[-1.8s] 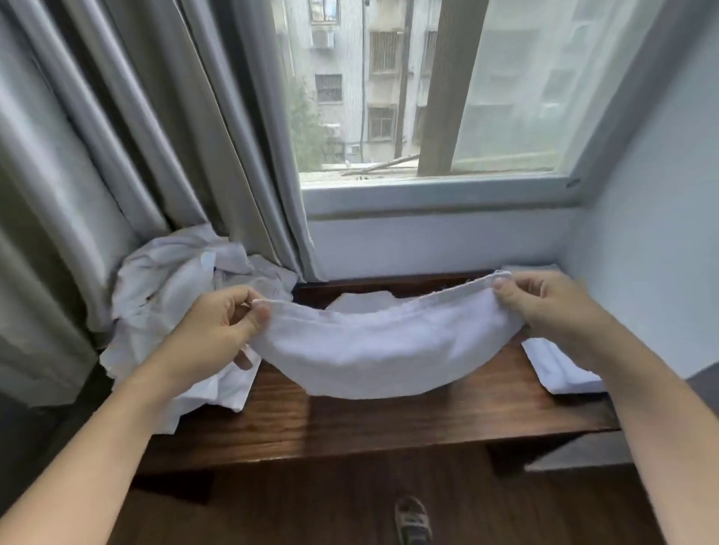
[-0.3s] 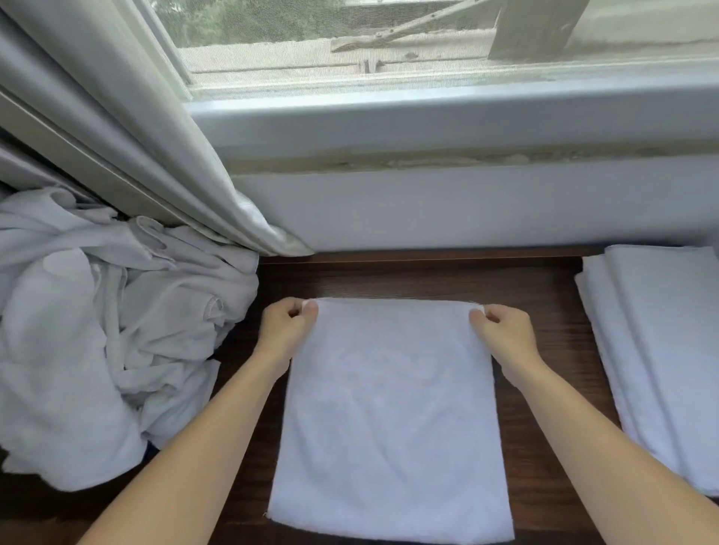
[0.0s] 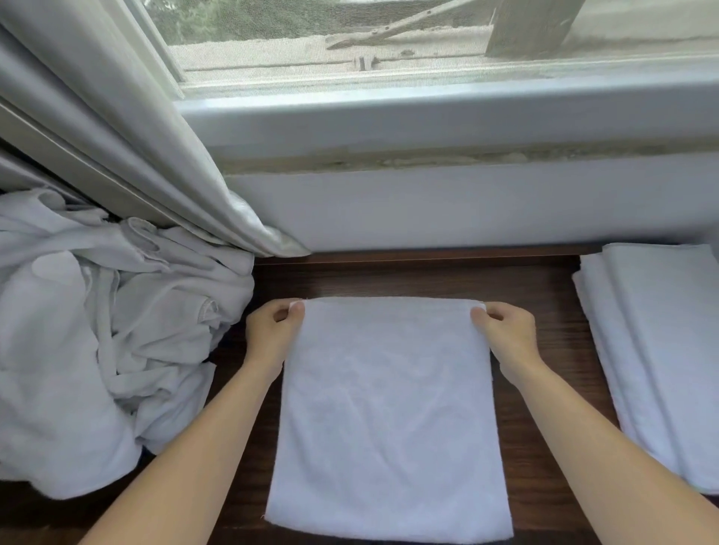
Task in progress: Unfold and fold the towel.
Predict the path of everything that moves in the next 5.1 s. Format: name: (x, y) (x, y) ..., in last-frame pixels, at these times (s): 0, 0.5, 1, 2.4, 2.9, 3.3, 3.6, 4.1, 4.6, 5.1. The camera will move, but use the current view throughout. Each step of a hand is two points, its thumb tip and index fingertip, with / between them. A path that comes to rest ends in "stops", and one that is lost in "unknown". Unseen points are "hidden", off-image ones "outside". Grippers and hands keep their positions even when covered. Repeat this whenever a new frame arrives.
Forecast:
white towel: (388, 416) (390, 423) (389, 475) (383, 393) (383, 374) (383, 373) (381, 374) (386, 375) (427, 397) outside
left hand: (296, 306)/(301, 302) (290, 307)/(289, 295) (205, 295)/(205, 300) (277, 326)/(284, 319) (342, 339)/(338, 316) (351, 369)/(338, 324) (307, 341)/(285, 308) (303, 328)/(302, 320) (300, 314)/(297, 311) (574, 240)/(563, 235)
right hand: (475, 311)/(469, 319) (487, 312)/(490, 295) (587, 303)/(577, 290) (489, 333)/(482, 324) (430, 349)/(428, 322) (424, 369)/(430, 326) (458, 344)/(470, 312) (472, 348)/(478, 340) (559, 419)/(556, 403) outside

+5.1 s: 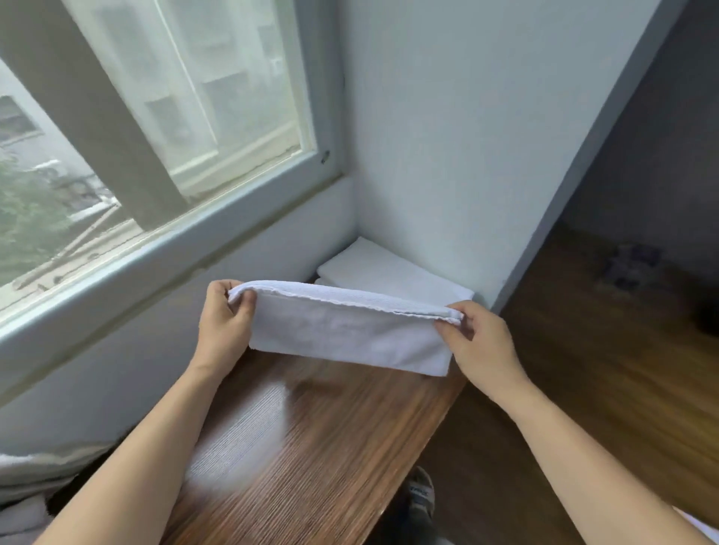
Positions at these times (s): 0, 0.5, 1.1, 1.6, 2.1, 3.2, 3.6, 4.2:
white towel: (348, 328) (402, 273) (405, 279) (402, 274) (397, 288) (352, 316) stops
left hand: (250, 292)/(243, 293) (350, 216)/(345, 211) (352, 232)/(340, 233) (396, 249)/(396, 242) (382, 261)/(358, 241) (242, 306)/(225, 308) outside outside
right hand: (436, 321)/(436, 320) (472, 283)/(480, 299) (465, 301)/(464, 310) (415, 279)/(414, 268) (421, 308)/(431, 280) (263, 327)/(267, 303) outside outside

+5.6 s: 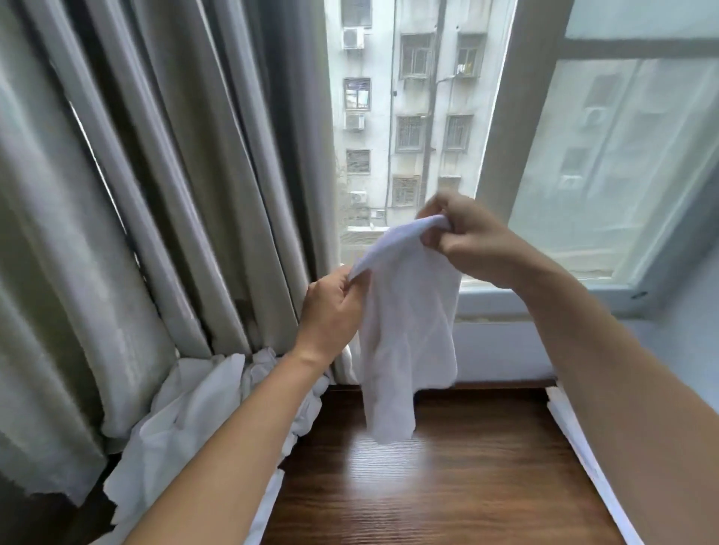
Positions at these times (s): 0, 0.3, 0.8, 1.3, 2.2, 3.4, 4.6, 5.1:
white towel: (404, 315) (420, 324) (429, 311) (366, 338) (423, 254) outside outside (421, 444)
left hand: (366, 268)/(357, 300) (403, 237)/(405, 253) (413, 187)/(421, 200) (347, 198)/(348, 208) (342, 130)/(352, 141) (348, 463)/(352, 475) (353, 433)/(357, 436) (341, 405)/(341, 397)
right hand: (429, 234)/(421, 226) (471, 267)/(481, 275) (458, 264)/(463, 268) (500, 221)/(503, 231) (612, 124)/(605, 131) (522, 466)/(519, 477) (490, 435)/(490, 441) (535, 403)/(537, 385)

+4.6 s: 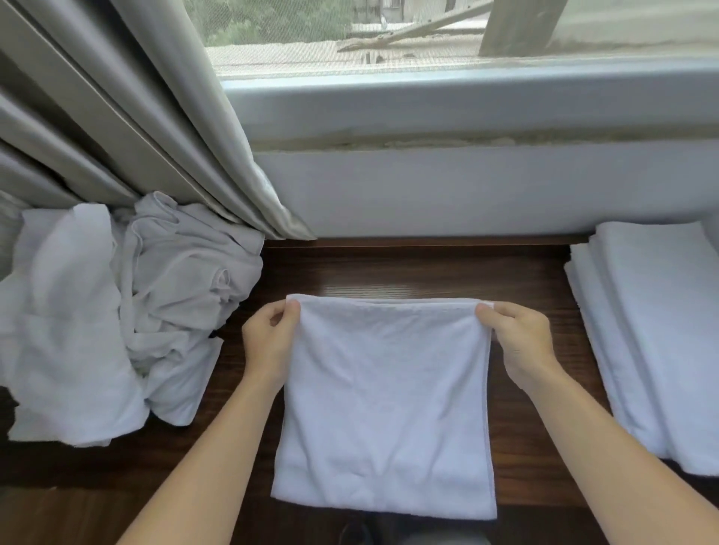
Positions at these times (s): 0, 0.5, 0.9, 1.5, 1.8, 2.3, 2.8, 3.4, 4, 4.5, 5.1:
white towel: (386, 405) (369, 464) (344, 445) (381, 262) (387, 356) (367, 476) (369, 421) (374, 368) (374, 361) (369, 364) (377, 363)
left hand: (294, 303)/(301, 307) (224, 294)/(210, 285) (185, 252)/(187, 245) (208, 155)/(207, 148) (218, 273)/(212, 270) (257, 501)/(260, 497) (270, 350)/(268, 332) (286, 318)/(291, 312) (292, 308)/(281, 299) (346, 356)/(330, 314) (298, 328)/(299, 319)
right hand: (477, 307)/(475, 313) (568, 302)/(581, 267) (555, 250)/(562, 237) (573, 157)/(583, 146) (569, 266)/(580, 254) (493, 525)/(491, 524) (480, 359)/(477, 353) (462, 320)/(458, 318) (458, 314)/(470, 299) (393, 361)/(399, 319) (454, 330)/(460, 323)

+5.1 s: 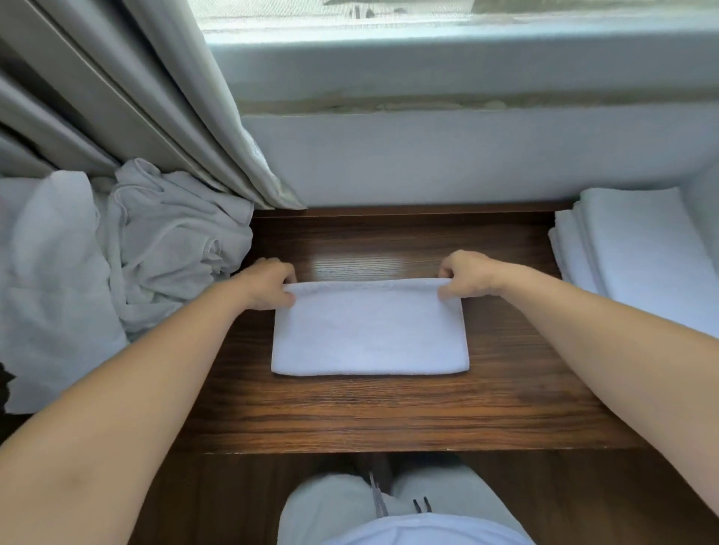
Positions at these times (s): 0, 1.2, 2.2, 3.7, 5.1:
white towel: (371, 327) outside outside hidden hidden
left hand: (291, 297)/(292, 289) (586, 170)/(594, 165) (657, 196)/(638, 191) (580, 151)/(548, 108) outside
right hand: (444, 295)/(449, 289) outside outside (645, 155)/(663, 120) outside

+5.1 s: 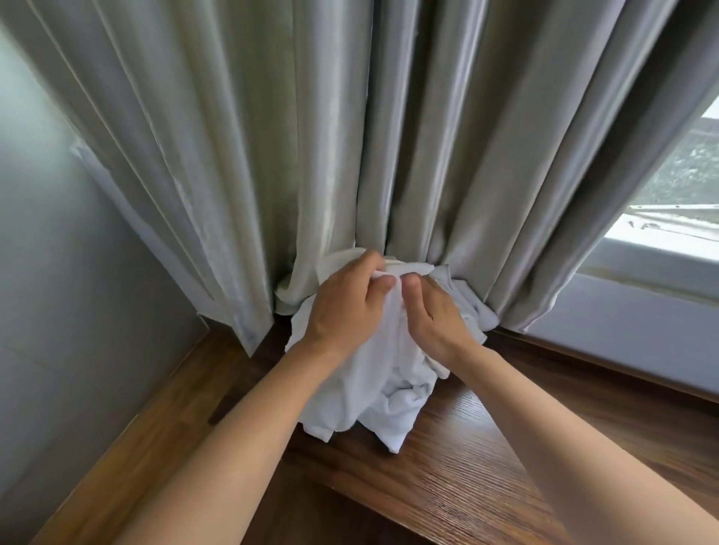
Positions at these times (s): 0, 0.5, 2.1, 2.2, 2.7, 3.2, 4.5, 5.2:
white towel: (371, 343) (464, 262) outside outside outside outside outside outside
left hand: (387, 273)/(379, 279) (444, 313)/(438, 258) (702, 265)/outside outside outside outside outside outside
right hand: (400, 277)/(398, 299) (434, 266)/(428, 270) outside outside outside outside unknown

